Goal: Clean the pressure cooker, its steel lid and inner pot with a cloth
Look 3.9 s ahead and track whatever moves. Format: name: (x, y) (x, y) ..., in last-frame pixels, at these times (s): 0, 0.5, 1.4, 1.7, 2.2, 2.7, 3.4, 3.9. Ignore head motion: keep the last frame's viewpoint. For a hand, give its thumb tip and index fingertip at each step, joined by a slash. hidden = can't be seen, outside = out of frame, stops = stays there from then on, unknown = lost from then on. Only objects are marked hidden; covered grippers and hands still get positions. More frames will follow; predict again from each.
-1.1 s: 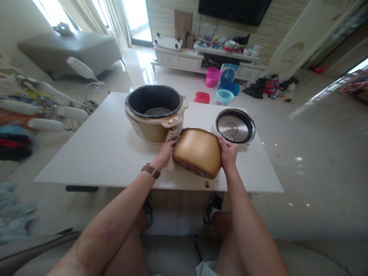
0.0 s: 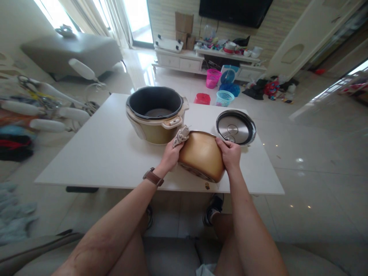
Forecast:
patterned beige cloth: (181, 136) (180, 139) (178, 137) (185, 139) (174, 140) (181, 135) (180, 139) (183, 139)
left hand: (185, 141)/(187, 134) (183, 143)/(185, 135) (182, 141)/(184, 136) (187, 145)/(188, 134) (178, 142)/(182, 141) (184, 142)/(185, 134) (184, 141)/(187, 139) (186, 143)/(188, 135)

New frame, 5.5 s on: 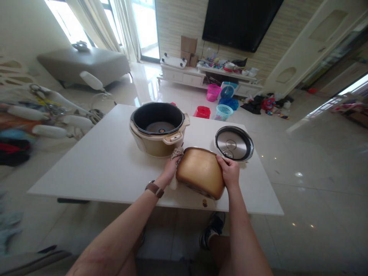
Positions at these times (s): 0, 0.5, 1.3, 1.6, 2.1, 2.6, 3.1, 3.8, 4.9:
left hand: (181, 156)/(184, 155) (180, 154)/(183, 153) (181, 154)/(184, 151) (180, 154)/(183, 151) (182, 155)/(184, 147) (179, 154)/(182, 152) (183, 156)/(186, 150) (187, 160)/(188, 149) (182, 154)/(184, 148)

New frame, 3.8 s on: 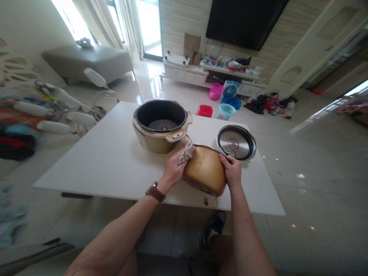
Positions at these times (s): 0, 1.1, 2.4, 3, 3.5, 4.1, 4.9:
patterned beige cloth: (186, 153) (181, 148) (179, 152) (179, 150) (180, 152) (179, 152) (176, 152)
left hand: (189, 158)/(190, 147) (184, 152)/(186, 145) (183, 153)/(186, 152) (183, 152)/(186, 151) (184, 153)/(187, 148) (184, 153)/(186, 151) (180, 152)/(183, 151)
right hand: (219, 154)/(226, 166) (218, 153)/(225, 166) (219, 155)/(226, 167) (222, 156)/(224, 166) (223, 154)/(223, 159) (221, 154)/(226, 164) (222, 153)/(224, 164)

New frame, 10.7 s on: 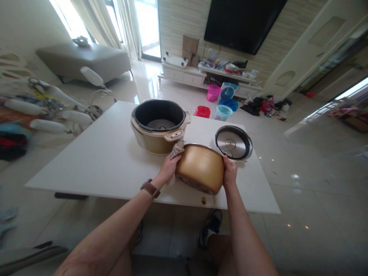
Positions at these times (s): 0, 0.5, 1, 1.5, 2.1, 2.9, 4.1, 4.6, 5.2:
right hand: (224, 156)/(225, 167) (226, 155)/(230, 170) (228, 155)/(230, 168) (227, 155)/(230, 169) (226, 153)/(228, 166) (222, 152)/(227, 167) (211, 152)/(220, 167) (216, 153)/(223, 167) (216, 153)/(220, 165)

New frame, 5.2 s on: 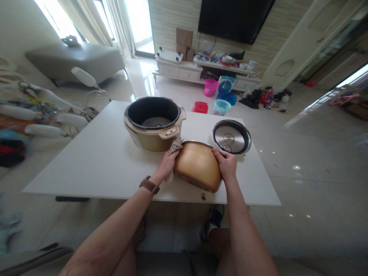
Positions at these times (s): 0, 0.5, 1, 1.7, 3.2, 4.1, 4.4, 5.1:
right hand: (213, 149)/(218, 160) (215, 149)/(215, 152) (215, 148)/(223, 160) (214, 148)/(224, 162) (217, 148)/(222, 160) (215, 149)/(220, 160) (215, 148)/(224, 161) (215, 149)/(224, 162)

